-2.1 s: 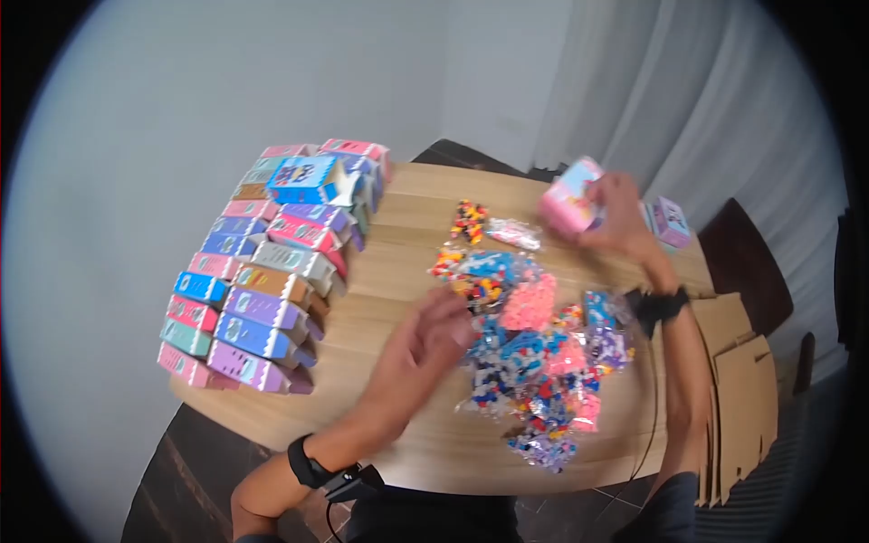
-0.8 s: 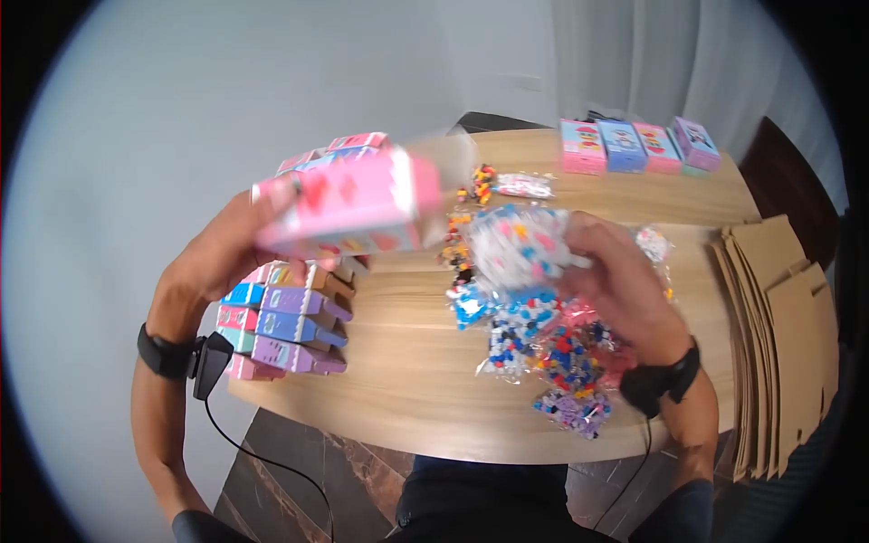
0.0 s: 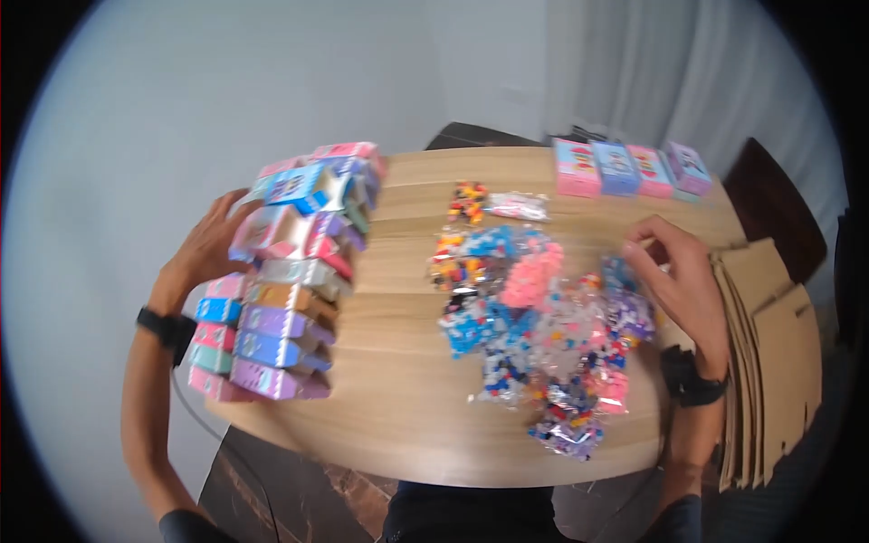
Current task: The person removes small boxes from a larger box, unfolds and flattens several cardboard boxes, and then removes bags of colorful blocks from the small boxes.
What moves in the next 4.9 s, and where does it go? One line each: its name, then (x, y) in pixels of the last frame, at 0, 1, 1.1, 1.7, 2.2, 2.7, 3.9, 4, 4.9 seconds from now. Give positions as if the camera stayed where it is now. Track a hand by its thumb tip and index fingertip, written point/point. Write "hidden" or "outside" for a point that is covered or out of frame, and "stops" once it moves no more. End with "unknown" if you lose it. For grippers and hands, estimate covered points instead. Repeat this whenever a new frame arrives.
purple toy box: (686, 166) (590, 133) (555, 172) (547, 247) (533, 242) (264, 285) (258, 274) stops
bag of black and white blocks: hidden hidden hidden hidden (631, 221) (624, 404) stops
mint green toy box: (687, 194) (687, 194) (687, 194) (687, 194) (687, 194) (687, 194) (681, 175) (682, 179) (508, 229)
left hand: (245, 272)/(259, 203) (467, 367)/(396, 257) (525, 301)/(450, 189) (519, 297)/(527, 202) (505, 289)/(515, 187) (240, 328)/(259, 243) (425, 269)/(418, 243) (409, 261)/(402, 239) (487, 275)/(496, 183)
right hand: (631, 249)/(639, 244) (591, 178)/(625, 98) (545, 243)/(567, 147) (581, 254)/(578, 185) (678, 200)/(664, 199) (623, 216)/(627, 203) (676, 188)/(691, 180) (679, 190)/(697, 181) (563, 217)/(546, 201)

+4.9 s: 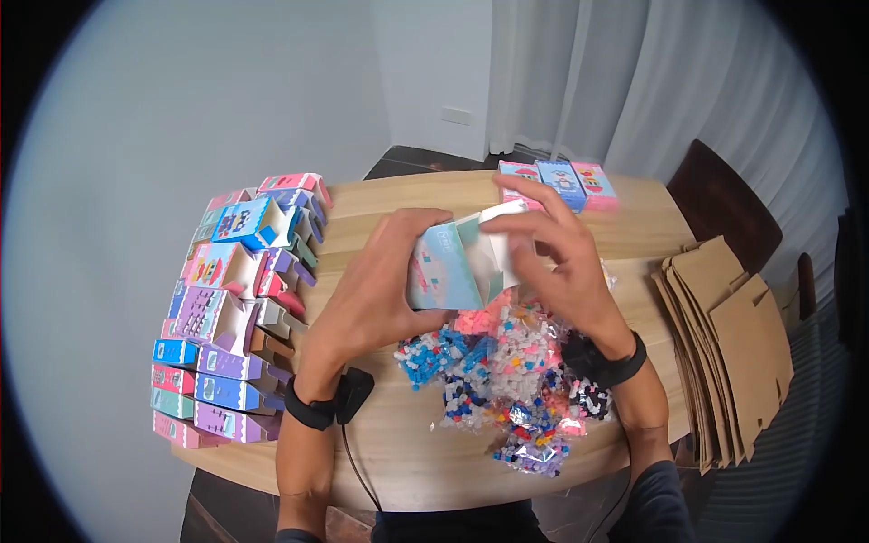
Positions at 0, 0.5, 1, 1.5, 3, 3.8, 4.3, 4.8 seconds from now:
mint green toy box: (459, 261) (468, 254) (455, 234) (461, 233) (430, 224) (485, 293) (468, 273) (456, 261)
bag of blue, red and tan blocks: hidden hidden (509, 237) (529, 245) (562, 215) (514, 227) (559, 188) (576, 241)
left hand: (441, 307)/(446, 216) (448, 297)/(480, 222) (444, 280)/(434, 195) (454, 283)/(434, 194) (441, 282)/(386, 198) (462, 351)/(478, 240) (450, 320)/(454, 217) (447, 303)/(431, 209)
right hand: (514, 245)/(496, 231) (491, 281)/(488, 257) (564, 236)/(560, 228) (572, 203)/(563, 201) (613, 182)/(599, 183) (537, 254)/(538, 174) (584, 203)/(586, 177) (612, 282)/(629, 235)

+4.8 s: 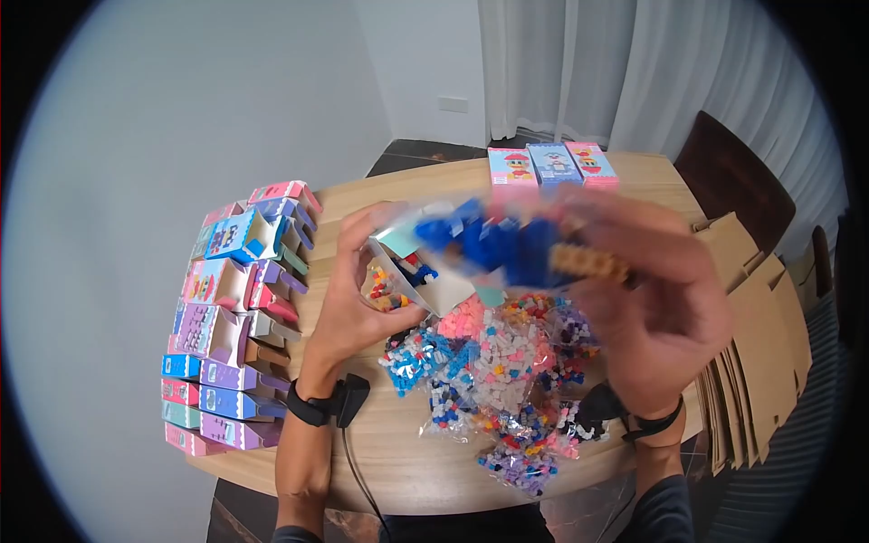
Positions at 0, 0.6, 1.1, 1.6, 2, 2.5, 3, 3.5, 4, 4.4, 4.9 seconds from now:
mint green toy box: (424, 265) (420, 238) (421, 249) (414, 225) (404, 223) (429, 260) (420, 265) (407, 257) (406, 251) (359, 269) (437, 246)
bag of blue, red and tan blocks: (516, 246) (456, 261) (464, 264) (437, 243) (427, 235) (463, 252) hidden hidden hidden hidden hidden
left hand: (420, 308)/(391, 213) (421, 293)/(376, 203) (426, 295)/(404, 213) (434, 292)/(366, 195) (442, 294)/(367, 198) (472, 317)/(415, 202) (470, 316)/(438, 212) (464, 307)/(410, 192) (382, 236)/(381, 196) (382, 280)/(386, 190) (439, 322)/(429, 229)
right hand: (567, 294)/(589, 232) (505, 294)/(507, 265) (499, 283)/(504, 253) (502, 286)/(500, 249) (481, 266)/(476, 205) (486, 253)/(463, 225) (481, 258)/(459, 207) (469, 263)/(463, 179) (501, 222)/(480, 178) (500, 226)/(486, 189) (442, 307)/(461, 193)

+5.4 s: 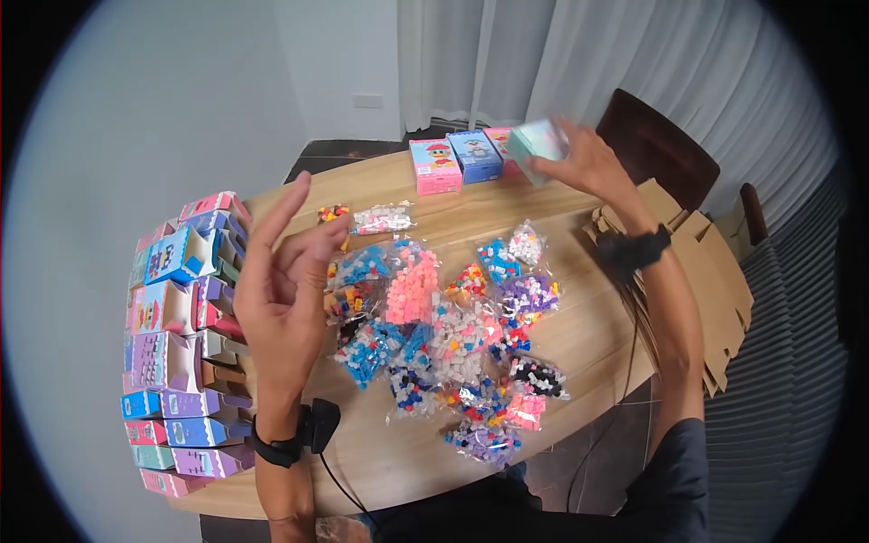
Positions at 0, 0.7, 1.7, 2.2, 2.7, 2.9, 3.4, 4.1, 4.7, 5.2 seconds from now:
mint green toy box: (538, 147) (545, 201) stops
pink toy box: (434, 166) (424, 160) (379, 257) (389, 240) (345, 232) (323, 220) (310, 235) (377, 248) (143, 357) (169, 427)
bag of white and blue blocks: hidden hidden (381, 281) (432, 255) (402, 225) (424, 201) (444, 217) stops
left hand: (318, 244)/(300, 189) (287, 233)/(277, 190) (386, 304)/(349, 206) (382, 292)/(349, 205) (360, 282)/(303, 195) (343, 266)/(283, 194) (341, 268)/(257, 186) (401, 287)/(332, 183) (153, 404)/(128, 310) (186, 469)/(149, 390)
right hand: (531, 166)/(552, 128) (409, 176)/(438, 165) (441, 265)/(391, 215) (412, 277)/(423, 246) (451, 206)/(452, 208) (487, 179)/(481, 171) (447, 215)/(445, 194) (411, 262)/(399, 184) (530, 185)/(470, 138) (467, 229)/(421, 191)

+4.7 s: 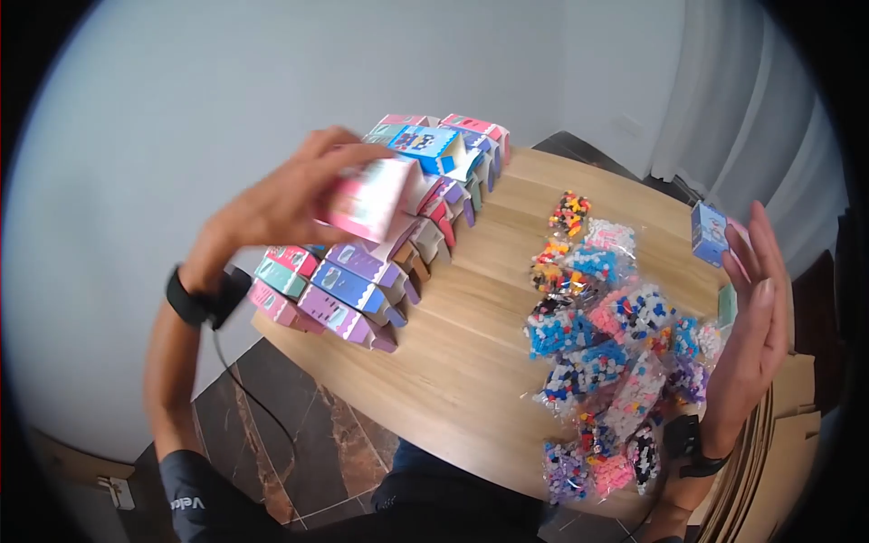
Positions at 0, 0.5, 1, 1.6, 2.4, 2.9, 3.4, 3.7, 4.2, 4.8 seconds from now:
bag of white and pink blocks: (635, 394) (635, 394) (635, 394) (635, 394) (635, 394) (635, 394) (635, 394) (627, 343) hidden hidden
bag of black and white blocks: (644, 455) (644, 455) (644, 455) (644, 455) (644, 455) (644, 455) (651, 449) (627, 400) (642, 392) (642, 392)
pink toy box: (371, 198) (340, 267) (550, 322) (343, 283) (328, 257) stops
pink toy box: (737, 233) (737, 233) (737, 233) (737, 233) (737, 233) (738, 241) (770, 222) (801, 231) (646, 338) (637, 295)
bag of pink blocks: (610, 311) (610, 311) (610, 311) (610, 311) (610, 311) (610, 311) (610, 311) (614, 276) hidden hidden
bag of light blue blocks: (557, 333) (557, 333) (557, 333) (557, 333) (557, 333) (557, 333) (557, 333) (537, 291) (522, 260) (522, 260)
bag of navy, white and blue blocks: (570, 380) (570, 380) (570, 380) (570, 380) (570, 380) (570, 380) (570, 380) (552, 344) hidden hidden
left hand: (347, 239)/(394, 152) (324, 308)/(351, 227) (536, 367)/(598, 275) (317, 323)/(343, 242) (467, 399)/(470, 377) (464, 377)/(464, 360) (604, 499)/(643, 474) (590, 463)/(614, 442) (629, 379)/(685, 265) (614, 316)/(668, 262)
right hand: (773, 282)/(751, 221) (725, 285)/(708, 236) (610, 346)/(614, 266) (628, 333)/(613, 294) (742, 209)/(749, 201) (731, 246)/(745, 255) (757, 228)/(778, 233) (803, 244)/(801, 242) (658, 393)/(667, 321) (651, 309)/(657, 293)

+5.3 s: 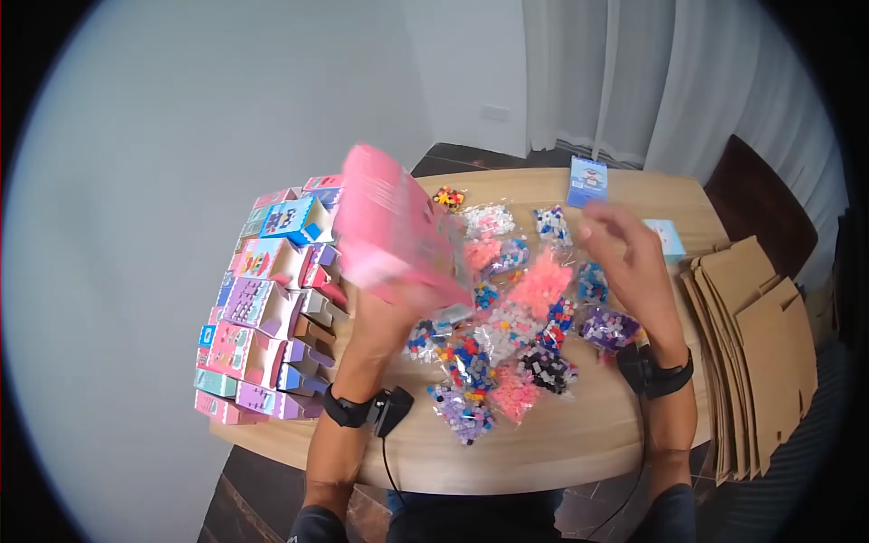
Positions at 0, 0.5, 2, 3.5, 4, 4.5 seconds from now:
pink toy box: (401, 231) (450, 270) (238, 254) stops
blue toy box: (588, 181) (588, 181) (547, 148) (496, 288) (392, 264) (408, 319)
bag of white, pink and yellow blocks: hidden hidden hidden (545, 310) (533, 240) (506, 272)
left hand: (427, 284)/(384, 203) (378, 250)/(472, 230) (458, 315)/(430, 248) (448, 331)/(487, 243) (375, 319)/(350, 224) (393, 363)/(378, 258)
right hand: (590, 230)/(592, 216) (514, 309)/(514, 279) (551, 172)/(574, 132) (510, 308)/(522, 285) (602, 222)/(573, 217) (525, 283)/(530, 222)

